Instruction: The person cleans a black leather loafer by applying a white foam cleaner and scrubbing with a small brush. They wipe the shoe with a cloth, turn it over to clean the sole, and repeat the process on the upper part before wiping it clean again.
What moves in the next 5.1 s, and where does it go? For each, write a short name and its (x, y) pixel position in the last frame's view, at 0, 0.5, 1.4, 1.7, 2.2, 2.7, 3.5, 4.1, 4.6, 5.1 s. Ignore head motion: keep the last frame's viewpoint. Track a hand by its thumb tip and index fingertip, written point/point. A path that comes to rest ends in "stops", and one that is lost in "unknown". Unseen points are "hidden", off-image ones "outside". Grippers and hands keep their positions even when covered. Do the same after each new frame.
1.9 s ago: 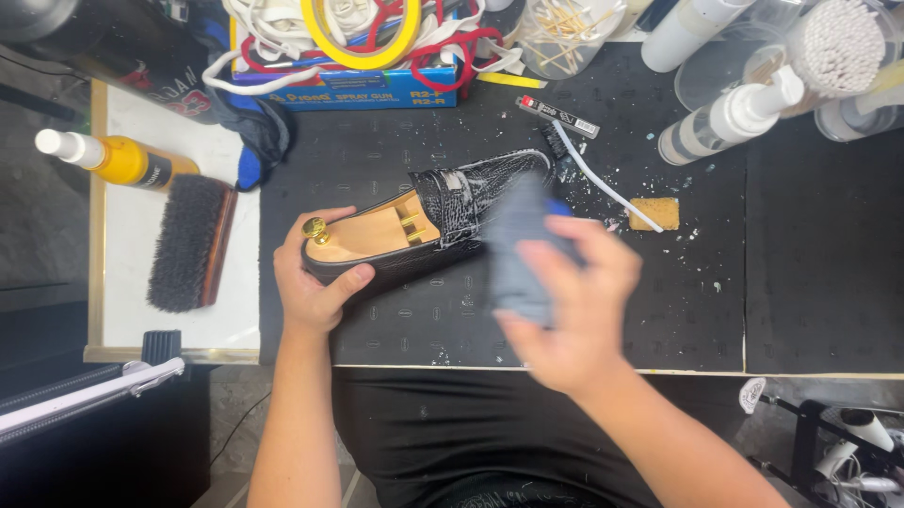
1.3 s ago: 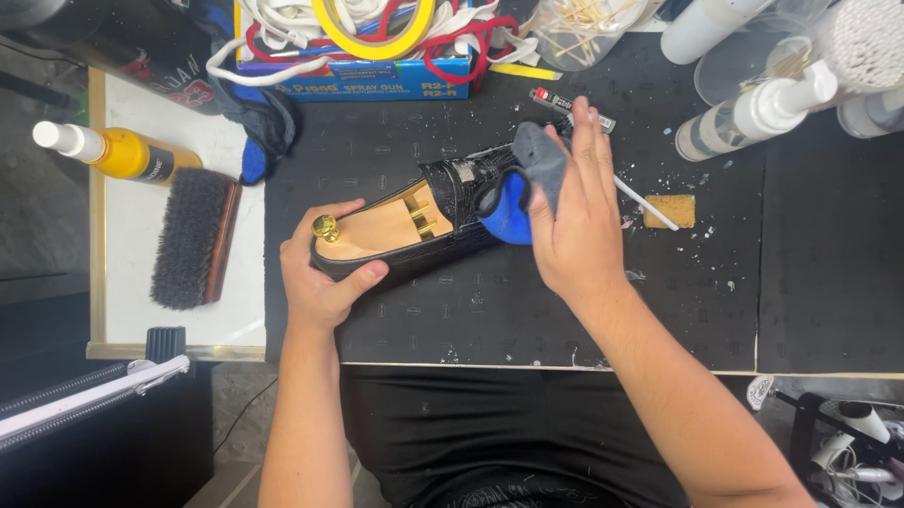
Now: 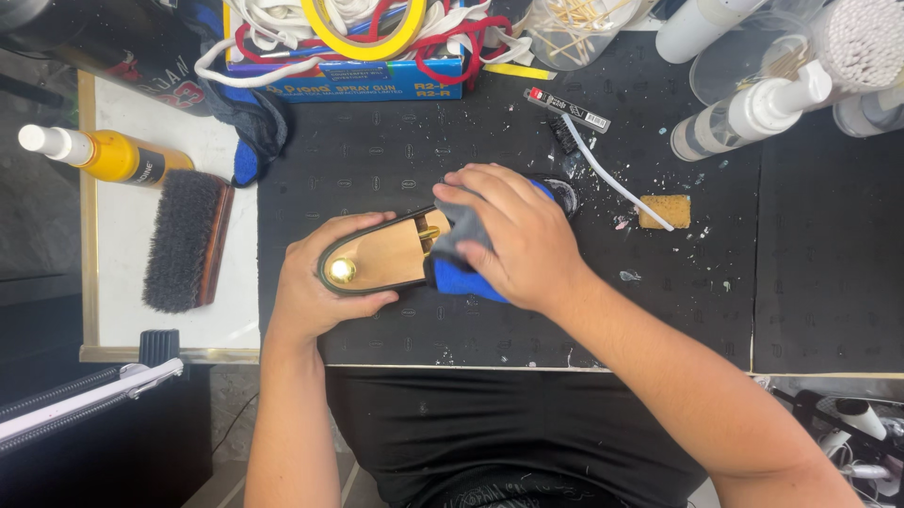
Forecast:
black loafer with silver plate: (428, 243) (434, 260) (441, 270) (439, 268) (441, 264) (449, 247) (451, 239) (472, 227) (480, 247) (487, 239)
blue and gray cloth: (466, 254) (488, 246) (463, 235) (485, 254) (503, 263) (548, 234) (545, 284) (537, 245) (545, 258) (554, 234)
left hand: (399, 302)/(381, 220) (407, 312)/(381, 246) (411, 314)/(386, 249) (409, 316)/(385, 246) (409, 320)/(386, 245) (405, 308)/(380, 231) (409, 307)/(378, 216) (480, 280)/(481, 174) (491, 291)/(489, 211) (495, 286)/(495, 208)
right hand: (455, 254)/(445, 191) (468, 197)/(483, 189) (442, 242)/(434, 222) (469, 290)/(442, 247) (487, 261)/(465, 226) (557, 208)/(548, 161) (536, 330)/(523, 286) (522, 289)/(520, 250) (544, 262)/(548, 228) (559, 216)/(556, 185)

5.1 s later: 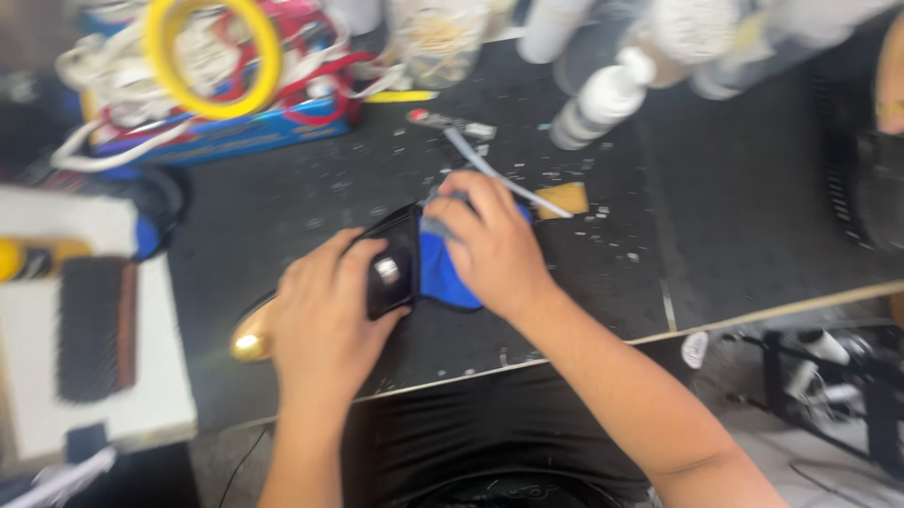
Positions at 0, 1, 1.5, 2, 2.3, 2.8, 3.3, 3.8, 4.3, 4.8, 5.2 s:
black loafer with silver plate: (381, 272) (348, 239) stops
blue and gray cloth: (449, 254) (502, 253) stops
black loafer with buckle and gray sole: hidden hidden outside outside outside outside outside outside (583, 287) (488, 288) (466, 298)
left hand: (401, 315)/(374, 244) (479, 335)/(484, 305) (282, 302)/(183, 284) (391, 317)/(350, 319) (488, 323)/(481, 316) (501, 312)/(497, 298) (508, 312)/(506, 298) (588, 337)/(587, 276) (506, 294)/(430, 204) (409, 322)/(329, 242) (388, 357)/(302, 275)
right hand: (448, 236)/(432, 210) (828, 189)/outside outside outside outside outside outside outside (725, 321)/(652, 255) (671, 328)/(591, 225) (658, 321)/(575, 215)

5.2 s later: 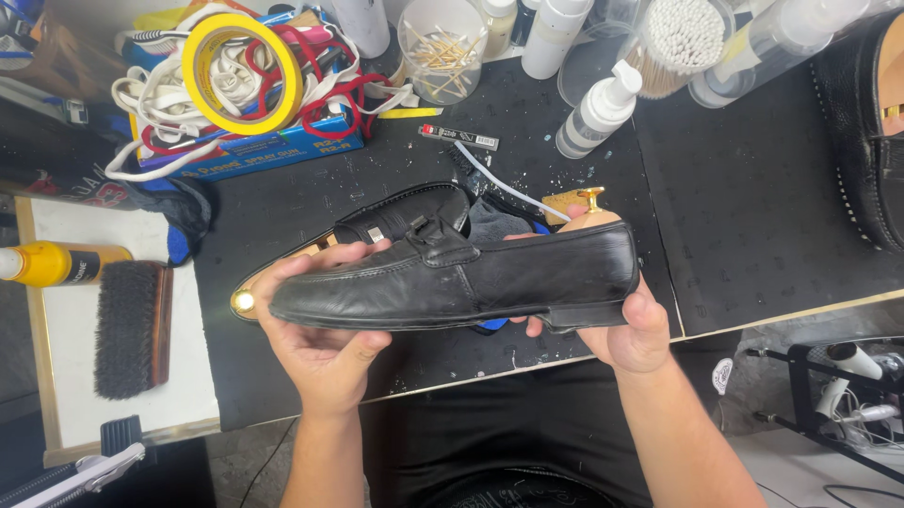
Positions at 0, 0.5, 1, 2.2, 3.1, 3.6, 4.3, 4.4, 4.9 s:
black loafer with buckle and gray sole: (455, 279) (453, 265) (455, 268) (482, 266) (456, 275) (467, 279) (446, 287) (449, 270) (448, 258)
left hand: (387, 340)/(309, 265) (365, 305)/(300, 243) (361, 289)/(303, 246) (365, 281)/(336, 242) (335, 321)/(308, 266) (356, 329)/(316, 285) (355, 339)/(292, 279) (362, 321)/(286, 256) (529, 322)/(550, 310)
right hand: (642, 303)/(566, 210) (597, 320)/(589, 215) (606, 307)/(577, 221) (650, 263)/(604, 182) (553, 322)/(595, 225) (545, 335)/(606, 226) (586, 279)/(562, 208) (596, 271)/(570, 209) (621, 299)/(599, 225)

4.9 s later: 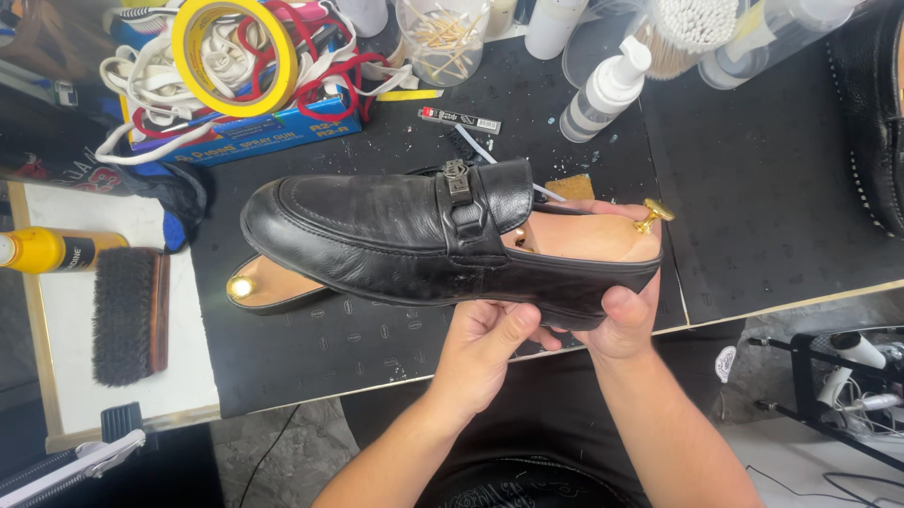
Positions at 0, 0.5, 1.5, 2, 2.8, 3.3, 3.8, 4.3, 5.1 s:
black loafer with silver plate: (282, 285) (282, 285) (282, 285) (282, 285) (282, 285) (282, 285) (282, 285) (330, 254) (343, 265)
blue and gray cloth: (485, 250) (485, 250) (485, 250) (485, 250) (485, 250) (485, 250) (485, 250) (440, 215) (411, 247)
black loafer with buckle and gray sole: (452, 240) (460, 218) (465, 191) (540, 155) outside outside hidden hidden hidden
left hand: (532, 311)/(553, 299) (552, 329)/(559, 315) (538, 303)/(552, 334) (526, 295)/(509, 341) (451, 275)/(459, 287) (292, 295)/(296, 293) (249, 305)/(199, 264) (237, 292)/(252, 248) (162, 331)/(250, 249)
right hand: (627, 286)/(605, 212) (648, 264)/(577, 219) (644, 277)/(578, 222) (586, 298)/(560, 211) outside outside unknown

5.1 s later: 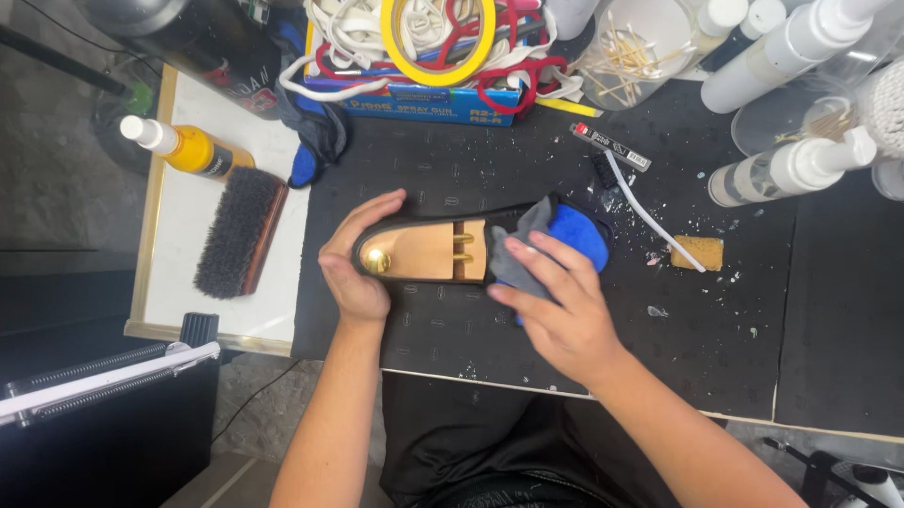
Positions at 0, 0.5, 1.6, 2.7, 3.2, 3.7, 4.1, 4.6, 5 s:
black loafer with silver plate: (477, 250) (489, 239) (533, 300) (563, 307) (606, 286) (862, 309) outside outside (888, 319)
blue and gray cloth: (544, 251) (595, 285) (626, 261) (544, 348) stops
left hand: (320, 268)/(394, 207) (335, 277)/(357, 283) (517, 330)/(514, 247) (482, 249)/(453, 177) (440, 212)/(485, 197) (808, 193)/(801, 159) (860, 284)/(852, 267) (822, 385)/outside outside/(866, 265)
right hand: (518, 304)/(499, 287) (567, 320)/(572, 313) (620, 289)/(668, 250) (636, 277)/(531, 313) (834, 316)/(702, 261) (859, 400)/outside outside outside outside

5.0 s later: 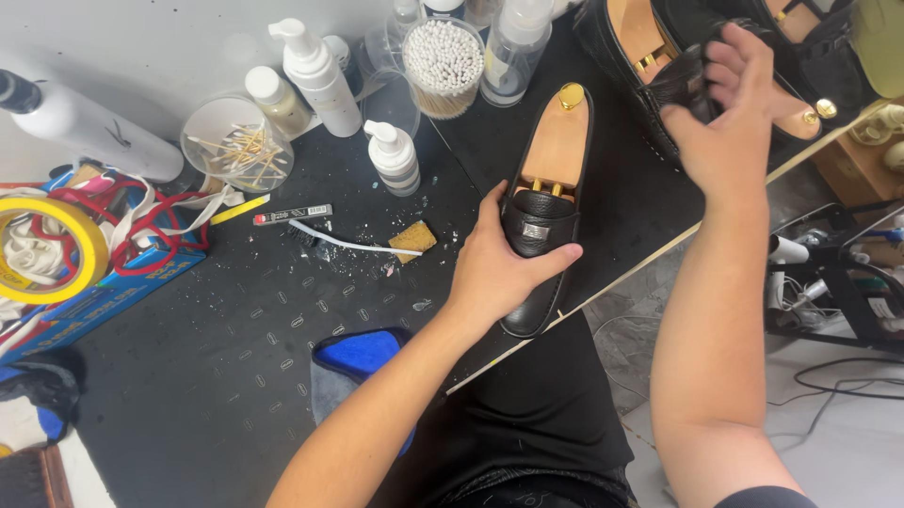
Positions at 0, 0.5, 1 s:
black loafer with silver plate: (547, 205) (561, 186) (582, 160)
black loafer with silver plate: (653, 68) (642, 70) (735, 106)
left hand: (573, 257)/(502, 182) (590, 228)/(507, 167) (617, 200)/(532, 147)
right hand: (656, 124)/(721, 39) (627, 135)/(694, 71) (715, 149)/(755, 100)

